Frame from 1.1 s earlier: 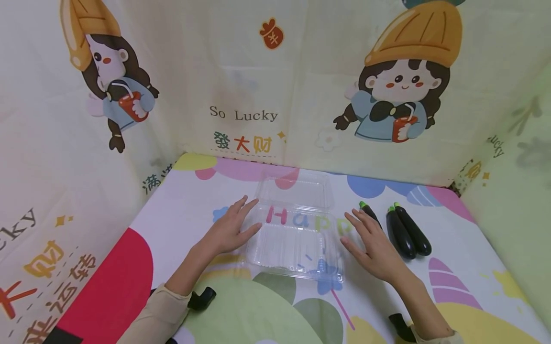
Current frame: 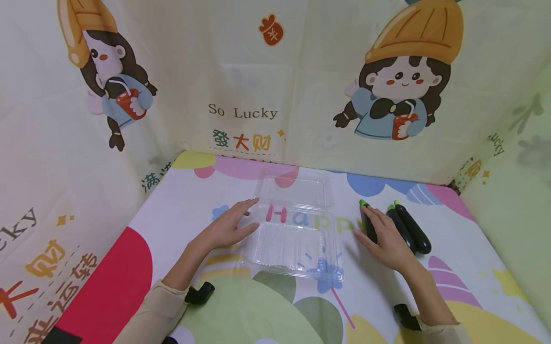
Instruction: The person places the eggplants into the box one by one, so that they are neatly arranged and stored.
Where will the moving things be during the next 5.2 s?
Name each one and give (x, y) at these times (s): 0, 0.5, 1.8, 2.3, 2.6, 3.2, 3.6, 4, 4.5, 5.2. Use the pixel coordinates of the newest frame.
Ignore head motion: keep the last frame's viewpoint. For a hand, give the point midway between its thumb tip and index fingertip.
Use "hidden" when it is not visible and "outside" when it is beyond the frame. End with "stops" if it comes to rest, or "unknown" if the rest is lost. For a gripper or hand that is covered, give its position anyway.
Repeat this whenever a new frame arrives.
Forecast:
dark purple eggplant with green stem: (369, 224) (371, 221) (368, 223) (367, 221) (364, 219) (359, 216) (353, 215) (350, 213) (342, 212) (334, 211)
right hand: (361, 223) (366, 221) (367, 227) (367, 225) (364, 223) (359, 222) (352, 223) (348, 223) (344, 223) (337, 223)

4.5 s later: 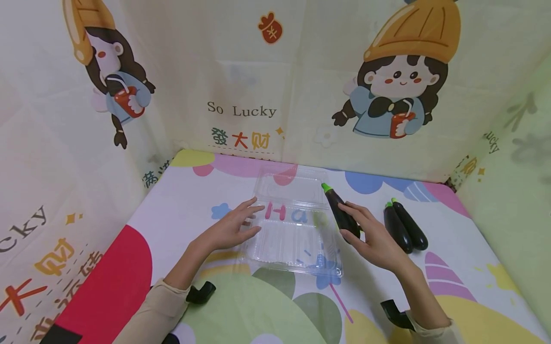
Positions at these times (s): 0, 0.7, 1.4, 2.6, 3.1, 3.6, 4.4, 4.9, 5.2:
dark purple eggplant with green stem: (341, 212) (333, 211) (324, 216) (306, 221) (301, 224) (299, 227) stops
right hand: (342, 221) (335, 221) (328, 226) (311, 229) (306, 233) stops

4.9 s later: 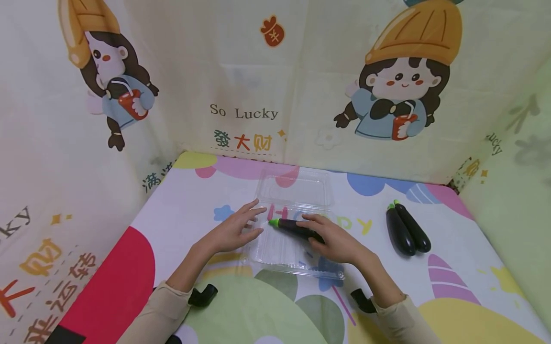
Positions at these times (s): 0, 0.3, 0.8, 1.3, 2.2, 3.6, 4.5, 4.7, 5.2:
right hand: (303, 234) (306, 233) (313, 231) (318, 231) (328, 234) (352, 232) (365, 232) (369, 233) (374, 233)

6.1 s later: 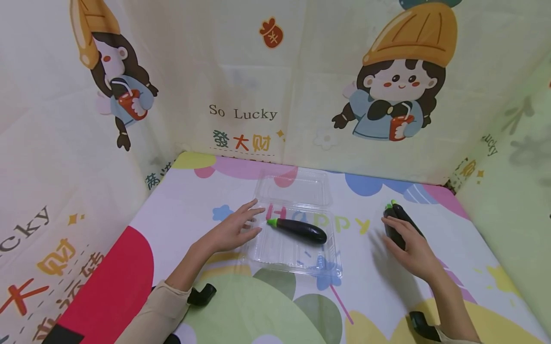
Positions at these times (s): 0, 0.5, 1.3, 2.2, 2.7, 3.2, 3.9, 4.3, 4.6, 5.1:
dark purple eggplant with green stem: (394, 231) (394, 231) (394, 230) (389, 231) (385, 229) (382, 225) (378, 221) (375, 219) (371, 218) (367, 216)
dark purple eggplant with green stem: (407, 219) (407, 219) (407, 219) (400, 219) (396, 216) (387, 218) stops
right hand: (384, 232) (388, 231) (393, 229) (387, 237) (387, 235) (386, 232) (384, 231) (380, 229) (377, 229) (373, 228)

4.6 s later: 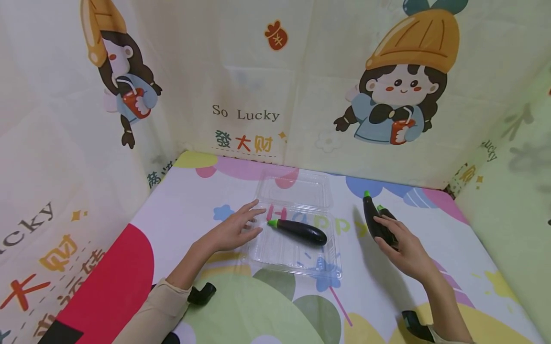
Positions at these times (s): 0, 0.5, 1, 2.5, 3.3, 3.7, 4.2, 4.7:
dark purple eggplant with green stem: (375, 220) (370, 218) (366, 217) (344, 216) (334, 216) (328, 216) (319, 220) (312, 226)
right hand: (378, 232) (373, 230) (370, 230) (352, 228) (342, 230) (336, 231) (329, 235) (324, 240)

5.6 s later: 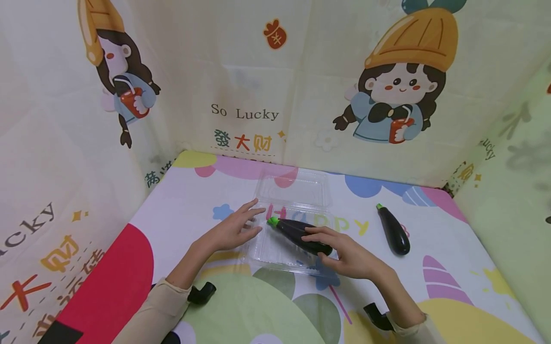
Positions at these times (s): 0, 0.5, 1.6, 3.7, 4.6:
dark purple eggplant with green stem: (299, 237) (296, 237) (291, 252) stops
right hand: (311, 251) (311, 250) (312, 248) (349, 237) (365, 230)

